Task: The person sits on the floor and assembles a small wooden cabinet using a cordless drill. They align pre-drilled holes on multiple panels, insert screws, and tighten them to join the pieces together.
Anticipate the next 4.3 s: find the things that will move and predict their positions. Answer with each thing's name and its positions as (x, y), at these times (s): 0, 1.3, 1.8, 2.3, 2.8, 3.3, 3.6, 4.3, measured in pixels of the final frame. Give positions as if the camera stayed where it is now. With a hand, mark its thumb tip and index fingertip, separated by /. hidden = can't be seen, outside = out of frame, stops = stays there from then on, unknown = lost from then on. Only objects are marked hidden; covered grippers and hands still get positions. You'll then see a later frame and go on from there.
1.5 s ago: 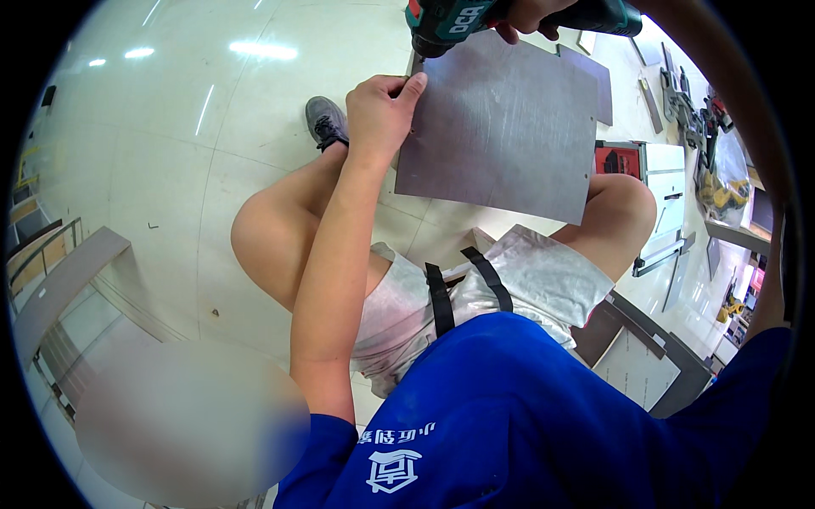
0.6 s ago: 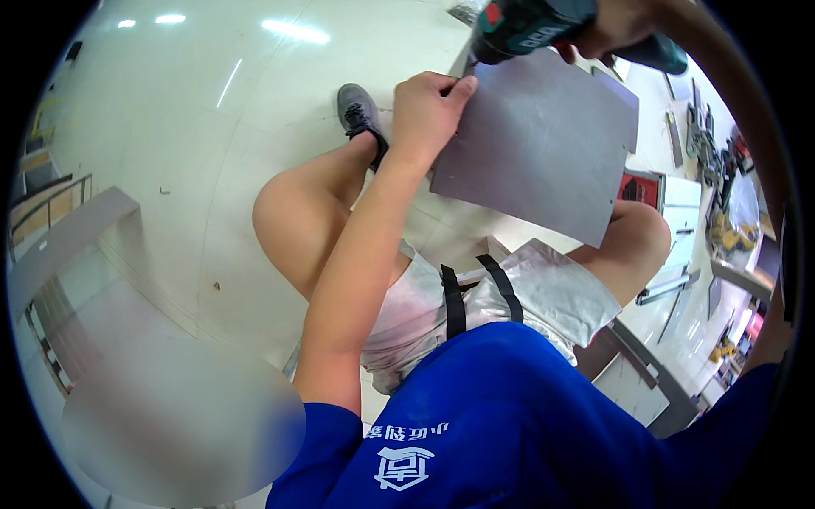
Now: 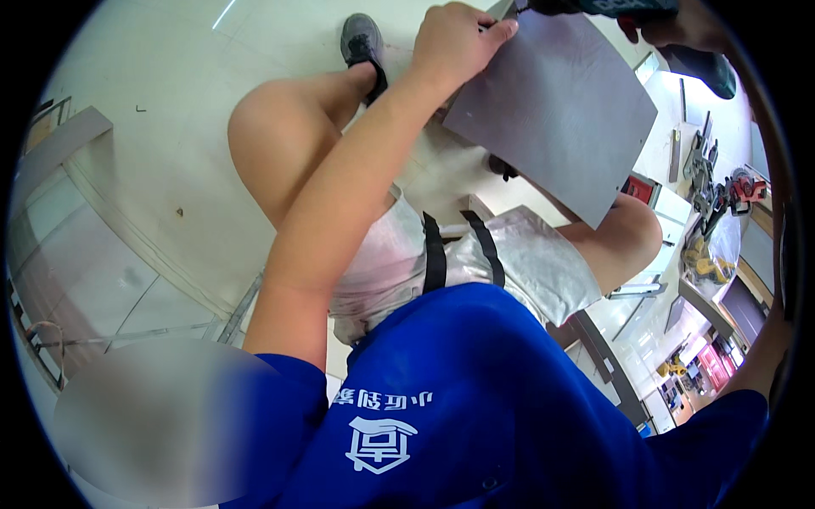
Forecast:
green cordless drill: (630, 15) outside outside outside outside outside outside outside
grey-brown wooden panel with drilled holes: (558, 112) (543, 99) (545, 96) (546, 96) (536, 88) (539, 92) (550, 100) (549, 97)
left hand: (516, 26)/(494, 29) (451, 114)/(457, 67) (455, 113)/(459, 68) (451, 113)/(452, 74) stops
right hand: (652, 47)/(636, 39) (661, 41)/(613, 4) (653, 44)/(614, 14) (651, 49)/(603, 9) (645, 43)/(603, 9) (629, 43)/(617, 30) (635, 45)/(625, 34) (633, 41)/(624, 33)

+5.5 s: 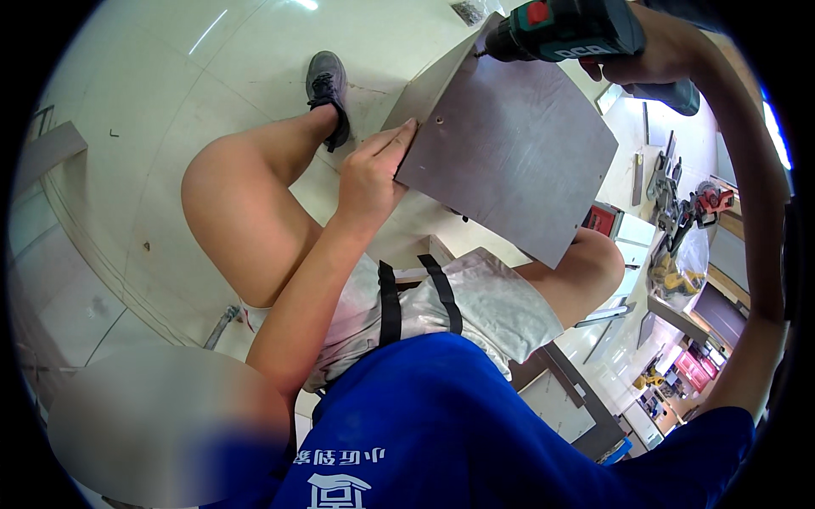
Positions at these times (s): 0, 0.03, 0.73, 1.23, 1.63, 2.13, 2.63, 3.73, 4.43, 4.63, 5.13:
green cordless drill: (576, 33) (578, 33) (570, 32) (565, 29) (593, 35) (616, 62) (641, 100) (642, 110) (650, 113) (655, 121) (653, 125)
grey-brown wooden panel with drilled holes: (509, 143) (509, 143) (509, 142) (505, 138) (512, 143) (498, 137) (491, 127) (494, 117) stops
left hand: (411, 162)/(415, 123) (411, 162)/(416, 123) (405, 162)/(415, 121) (409, 162)/(414, 120) (422, 163)/(423, 118) (415, 166)/(425, 135) (436, 220)/(419, 152) (441, 209)/(424, 177) (444, 204)/(427, 175) unknown
right hand: (610, 81)/(593, 72) (611, 81)/(593, 73) (605, 77)/(592, 69) (603, 76)/(579, 63) (623, 77)/(596, 58) (642, 111)/(602, 89) (643, 156)/(613, 124) (614, 161)/(594, 133) (622, 160)/(603, 133) (627, 168)/(608, 140) (624, 174)/(606, 145)

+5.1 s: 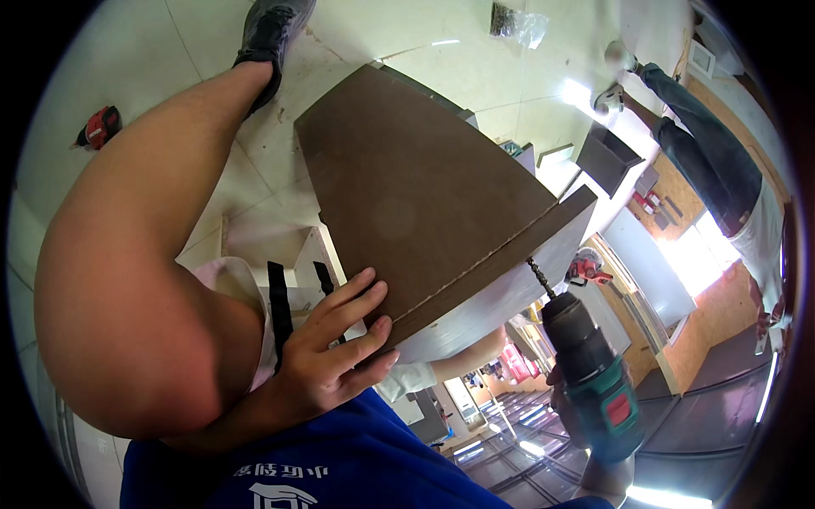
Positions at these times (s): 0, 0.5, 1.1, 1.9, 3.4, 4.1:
green cordless drill: (595, 388) (601, 387) (596, 334) (601, 331) (625, 310) (632, 307)
grey-brown wooden panel with drilled holes: (494, 290) (488, 292) (479, 282) (479, 280) (491, 273) (486, 274)
left hand: (392, 357)/(387, 329) (392, 359)/(388, 330) (482, 266)/(476, 185) (497, 250)/(488, 181) (503, 246)/(500, 184) (502, 246)/(497, 184)
right hand: (550, 397)/(555, 361) (546, 404)/(551, 367) (559, 372)/(579, 330) (570, 367)/(576, 327) (594, 353)/(601, 322) (600, 351)/(601, 317)

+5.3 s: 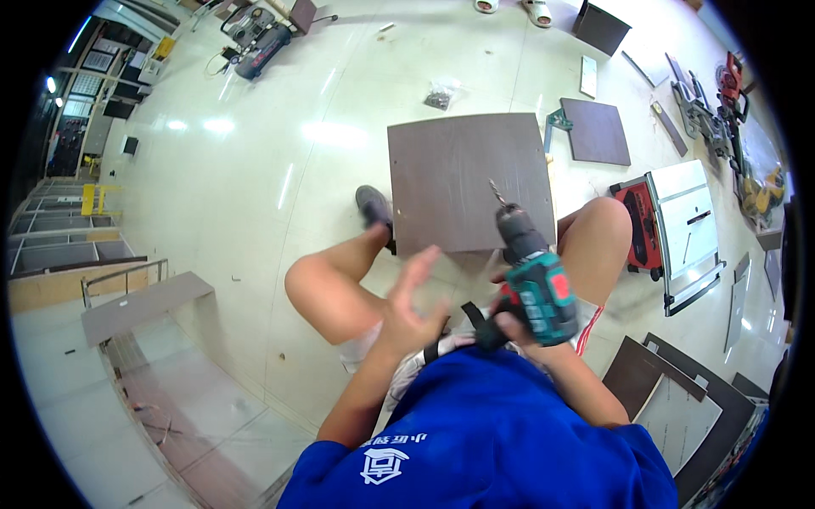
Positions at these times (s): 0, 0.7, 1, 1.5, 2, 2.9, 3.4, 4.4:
green cordless drill: (535, 288) (239, 362) (268, 311) (336, 269) (347, 258) (329, 249) stops
grey-brown wooden panel with drilled holes: (469, 181) (469, 181) (469, 181) (473, 178) (472, 179) (453, 184) (461, 180) (457, 186)
left hand: (452, 302)/(430, 250) (273, 336)/(260, 322) (287, 315)/(268, 309) (341, 282)/(330, 271) (350, 275)/(341, 264) (340, 197)/(338, 176) (398, 176)/(396, 173) (384, 179)/(388, 175)
right hand: (496, 319)/(498, 287) (454, 313)/(429, 273) (488, 251)/(476, 206) (501, 251)/(470, 213) (499, 252)/(466, 218) (473, 254)/(442, 223) (468, 244)/(437, 216) (521, 210)/(547, 170)

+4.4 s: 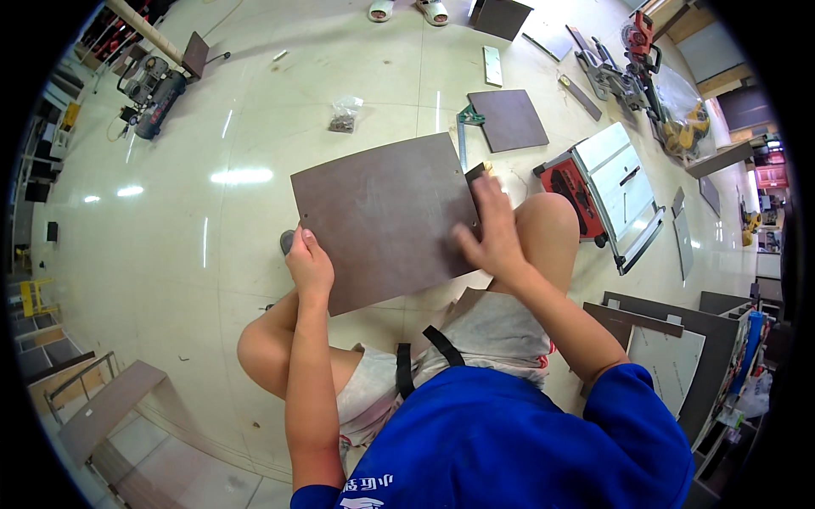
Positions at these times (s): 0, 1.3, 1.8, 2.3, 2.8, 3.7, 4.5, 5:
green cordless drill: (267, 311) (267, 311) (267, 311) (267, 311) (267, 311) (288, 313) (184, 344) (170, 312)
left hand: (307, 231)/(309, 224) (303, 227)/(309, 227) (296, 228)/(304, 231) (298, 221)/(303, 226) (199, 255)/(201, 247) (304, 324)/(289, 325) (171, 335)/(161, 331) (161, 301)/(157, 301)
right hand: (460, 228)/(479, 182) (462, 208)/(466, 200) (479, 262)/(459, 269) (468, 288)/(455, 289) (519, 257)/(502, 248) (578, 182)/(582, 167) (513, 315)/(512, 314) (480, 212)/(480, 211)

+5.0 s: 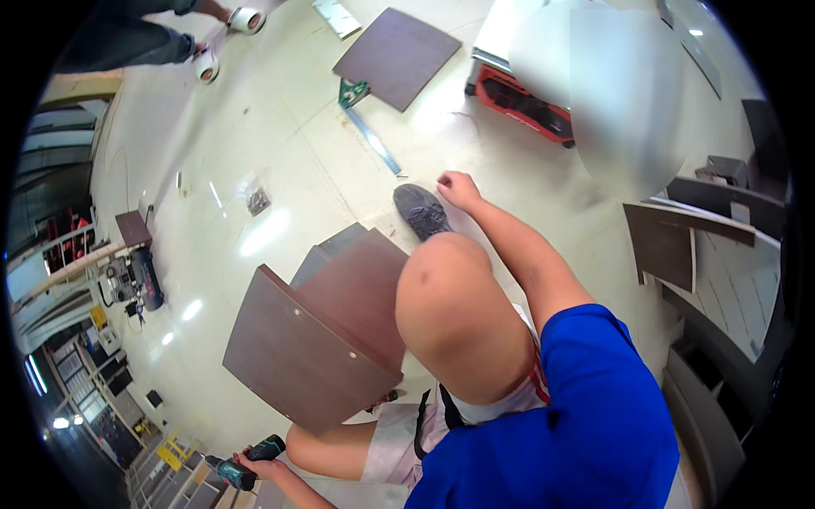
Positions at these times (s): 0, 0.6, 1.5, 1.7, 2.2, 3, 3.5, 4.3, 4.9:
green cordless drill: (242, 468) (264, 469) (382, 485) (400, 481) (414, 477) (409, 484) outside (375, 484) (410, 440)
small metal screw: hidden hidden (332, 476) (332, 486) (331, 493) hidden hidden hidden hidden
left hand: (237, 454)/(236, 453) (247, 472)/(249, 468) outside/(359, 501) outside/(371, 501) outside/(361, 505) (376, 499)/(373, 491) outside (268, 487)/(259, 460) (261, 407)/(264, 404)
right hand: (439, 186)/(441, 182) (395, 235)/(395, 233) (331, 476)/(334, 472) (325, 484)/(330, 482) (323, 496)/(326, 489) outside/(319, 487) outside/(352, 485) (367, 508)/(328, 475) (398, 469)/(354, 409)

